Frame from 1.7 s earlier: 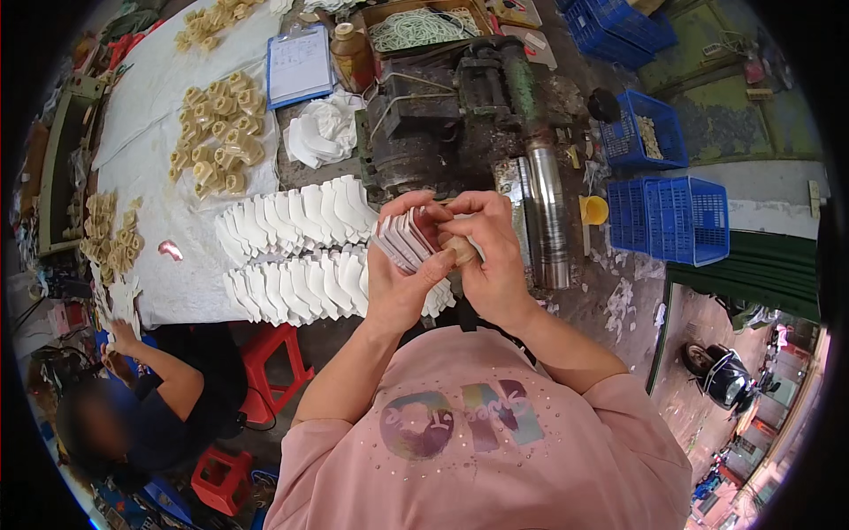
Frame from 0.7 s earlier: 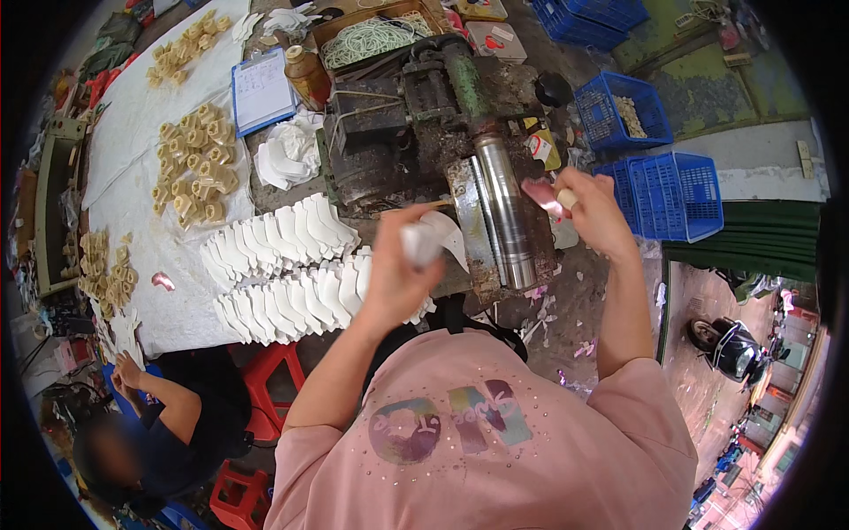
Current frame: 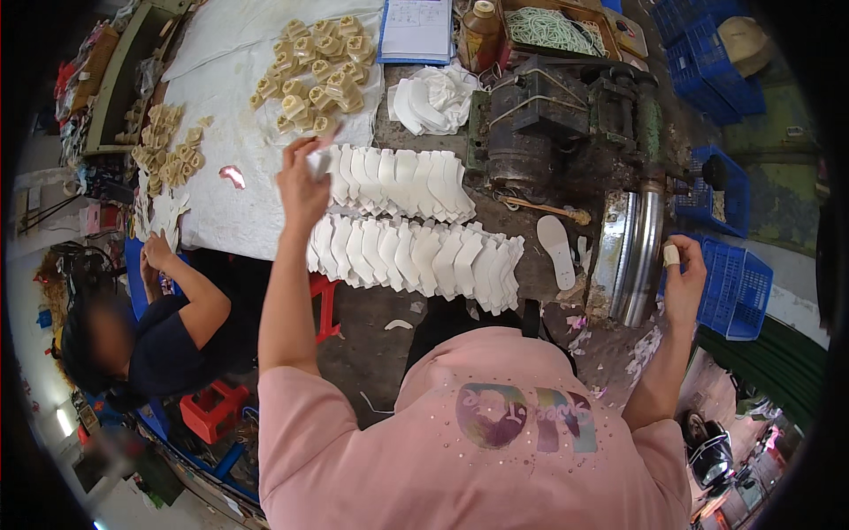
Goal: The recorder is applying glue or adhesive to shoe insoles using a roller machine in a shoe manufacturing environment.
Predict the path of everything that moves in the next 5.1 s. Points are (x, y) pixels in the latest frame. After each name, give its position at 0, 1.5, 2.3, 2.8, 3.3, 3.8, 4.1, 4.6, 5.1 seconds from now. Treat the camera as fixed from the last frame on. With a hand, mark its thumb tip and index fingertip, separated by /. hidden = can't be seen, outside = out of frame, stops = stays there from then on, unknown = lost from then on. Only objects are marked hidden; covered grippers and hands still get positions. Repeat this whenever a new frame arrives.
stack of white and pink shoe pieces: (318, 162) (542, 220) (304, 168) (319, 222) (318, 258) (329, 227) (425, 224) (552, 265) (544, 260)
shiny pink shoe piece: hidden (676, 247) (318, 141) hidden hidden hidden hidden hidden hidden
shiny pink shoe piece: hidden hidden hidden hidden hidden hidden hidden (663, 252) (586, 257)
left hand: (324, 172)/(319, 144) (557, 243)/(555, 196) (307, 182)/(303, 149) (317, 236)/(324, 210) (324, 271)/(318, 240) (354, 239)/(344, 199) (463, 244)/(443, 194) (554, 281)/(573, 241) (542, 280)/(557, 241)
right hand: (669, 248)/(669, 239) (689, 263)/(691, 254) (544, 146)/(542, 134) (351, 144)/(347, 135) (350, 178)/(340, 170) (359, 228)/(354, 218) (460, 234)/(460, 223) (676, 260)/(677, 258) (662, 247)/(663, 235)

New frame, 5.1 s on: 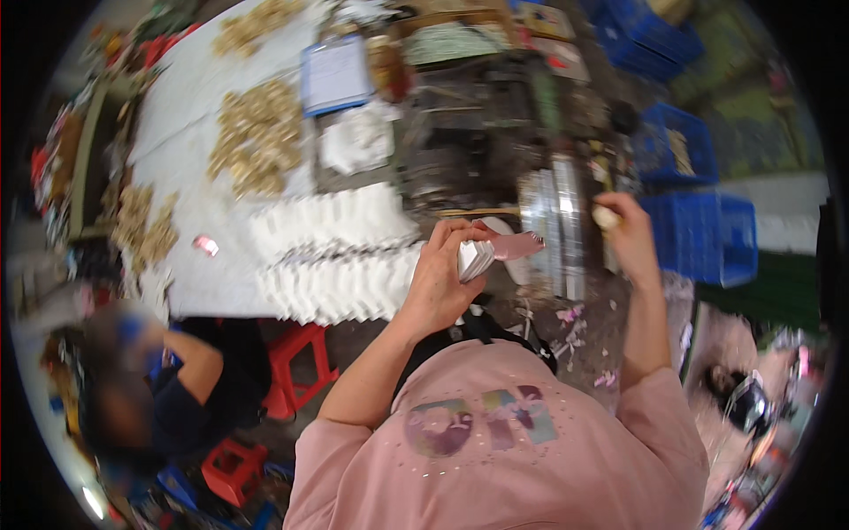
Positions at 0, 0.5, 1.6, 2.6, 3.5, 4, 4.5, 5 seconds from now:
stack of white and pink shoe pieces: (474, 258) (269, 255) (475, 253) (409, 279) (467, 291) (512, 290) (443, 241) (527, 264)
shiny pink shoe piece: hidden hidden (520, 244) (415, 240) hidden hidden hidden hidden
shiny pink shoe piece: hidden hidden hidden hidden hidden hidden (628, 223) (541, 241)
left hand: (478, 278)/(481, 238) (265, 269)/(267, 244) (518, 263)/(490, 228) (412, 290)/(414, 259) (507, 317)/(488, 275) (558, 318)/(532, 255) (481, 248)/(457, 223) (530, 285)/(533, 241)
right hand: (602, 213)/(600, 201) (620, 198)/(620, 179) (540, 250)/(543, 239) (596, 225)/(595, 210) (541, 290)/(543, 271) (537, 294)/(545, 285) (641, 224)/(639, 227) (601, 218)/(597, 206)

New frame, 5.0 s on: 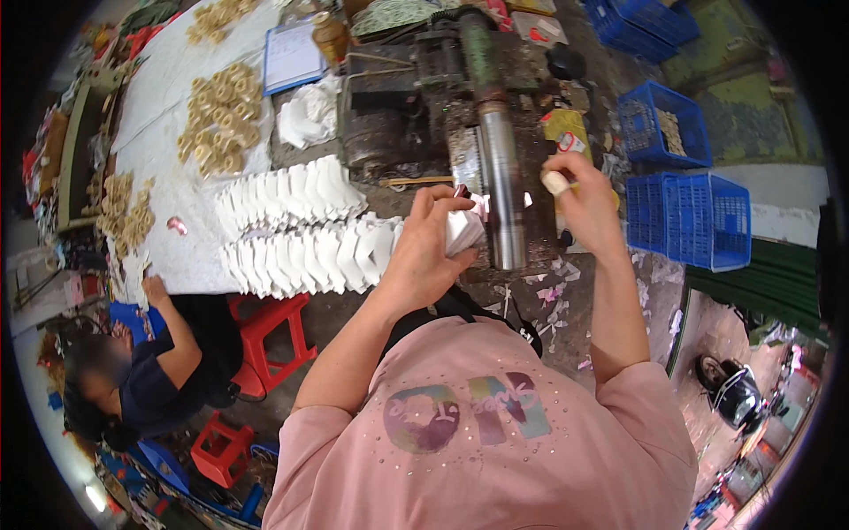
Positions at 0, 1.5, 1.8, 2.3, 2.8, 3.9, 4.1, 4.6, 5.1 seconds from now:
stack of white and pink shoe pieces: (462, 231) (423, 258) (421, 252) (363, 203) (473, 234) (388, 251) (413, 245) (367, 213) (473, 236)
shiny pink shoe piece: hidden hidden hidden hidden hidden hidden hidden (505, 196) (532, 204)
left hand: (466, 254)/(468, 206) (467, 293)/(448, 218) (469, 284)/(445, 207) (406, 205)/(383, 179) (476, 258)/(480, 208) (429, 278)/(416, 220) (461, 274)/(444, 203) (408, 213)/(392, 190) (471, 255)/(476, 207)
right hand: (553, 182)/(547, 167) (453, 261)/(460, 245) (453, 253)/(454, 236) (555, 216)/(561, 203) (544, 186)/(540, 174) (446, 243)/(441, 224) (442, 245)/(444, 230) (517, 209)/(519, 205) (541, 191)/(537, 181)

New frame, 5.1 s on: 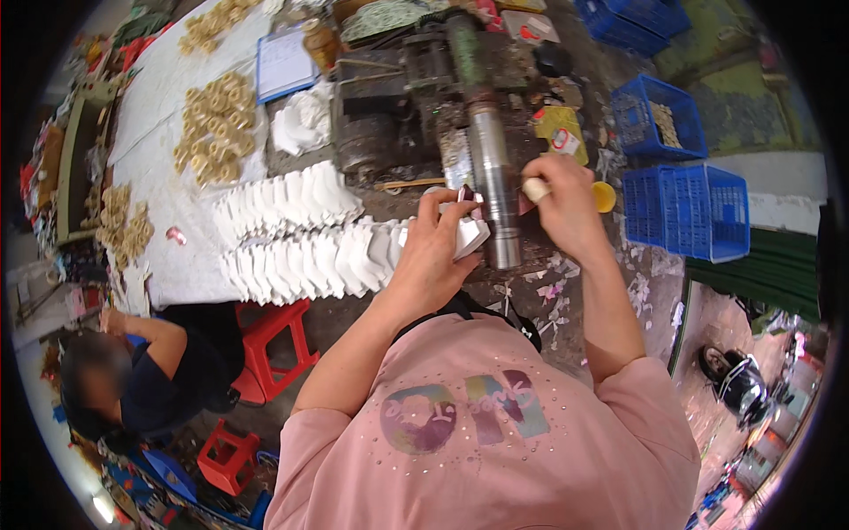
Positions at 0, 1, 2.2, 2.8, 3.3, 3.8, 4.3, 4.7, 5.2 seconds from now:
stack of white and pink shoe pieces: (468, 236) (350, 260) (385, 235) (354, 213) (457, 231) (314, 300) (380, 253) (365, 222) (443, 229)
shiny pink shoe piece: hidden hidden (401, 226) (546, 146) (475, 210) hidden hidden hidden hidden
shiny pink shoe piece: hidden hidden hidden hidden hidden hidden hidden (523, 159) (471, 207)
left hand: (467, 256)/(470, 208) (385, 280)/(372, 231) (423, 256)/(409, 199) (384, 211)/(368, 192) (460, 255)/(459, 214) (328, 311)/(330, 286) (428, 283)/(414, 224) (401, 224)/(384, 198) (447, 254)/(448, 210)
right hand: (534, 189)/(530, 180) (428, 262)/(428, 242) (421, 241)/(421, 226) (564, 173)/(565, 173) (542, 176)/(539, 158) (548, 169)/(549, 145) (412, 260)/(409, 244) (543, 172)/(542, 168) (540, 196)/(531, 182)

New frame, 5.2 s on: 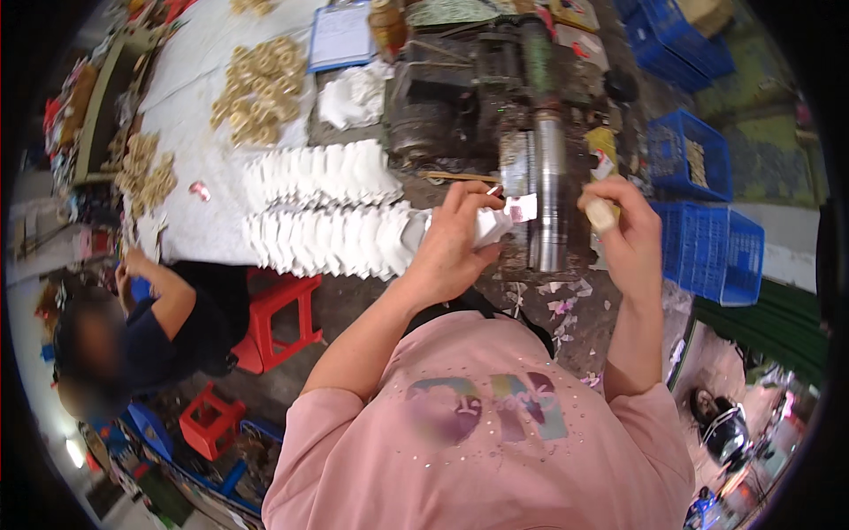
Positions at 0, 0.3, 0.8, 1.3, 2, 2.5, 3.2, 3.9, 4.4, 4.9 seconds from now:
stack of white and pink shoe pieces: (490, 225) (321, 240) (331, 265) (431, 233) (512, 229) (322, 263) (413, 232) (426, 205) (447, 212) (484, 218)
shiny pink shoe piece: (520, 208) (329, 212) hidden hidden hidden hidden hidden hidden hidden hidden
shiny pink shoe piece: hidden hidden hidden (452, 228) (527, 203) hidden hidden hidden hidden hidden
shiny pink shoe piece: hidden hidden hidden hidden hidden hidden hidden (468, 221) (470, 209) (584, 194)
left hand: (489, 250)/(498, 207) (330, 250)/(322, 221) (353, 282)/(343, 257) (467, 257)/(462, 211) (512, 251)/(518, 207) (322, 279)/(326, 255) (440, 261)/(451, 198) (454, 225)/(445, 178) (484, 239)/(466, 186) (491, 239)/(499, 188)
right hand: (592, 209)/(585, 194) (636, 523)/outside (523, 327)/(504, 314) (458, 247)/(465, 232) (590, 186)/(586, 171) (593, 184)/(591, 167) (443, 238)/(444, 221) (495, 221)/(503, 204) (478, 229)/(491, 221) (598, 192)/(602, 191)

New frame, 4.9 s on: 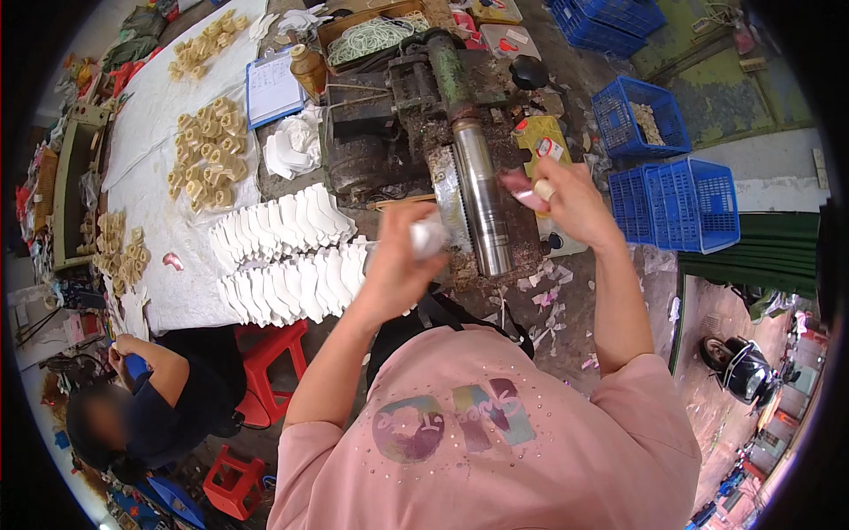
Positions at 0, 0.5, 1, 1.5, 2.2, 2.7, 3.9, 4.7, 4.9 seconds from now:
stack of white and pink shoe pieces: (427, 237) (331, 258) (291, 311) (370, 260) (454, 240) (276, 326) (339, 224) (259, 296) (271, 333)
shiny pink shoe piece: (521, 189) (366, 232) hidden hidden hidden hidden hidden hidden hidden
shiny pink shoe piece: hidden hidden hidden (390, 252) (467, 216) hidden hidden hidden hidden
shiny pink shoe piece: hidden hidden hidden hidden hidden hidden (519, 168) (262, 271) hidden
left hand: (440, 255)/(434, 206) (346, 271)/(333, 240) (301, 326)/(296, 300) (401, 281)/(382, 225) (458, 265)/(455, 222) (289, 334)/(289, 310) (370, 223)/(353, 199) (265, 306)/(254, 281) (284, 347)/(288, 323)
right hand: (535, 184)/(539, 181) (538, 183)/(536, 169) (531, 182)/(529, 168) (403, 261)/(406, 253) (526, 184)/(523, 172) (527, 177)/(525, 163) (545, 182)/(538, 169) (537, 168)/(536, 160) (533, 166)/(531, 157)

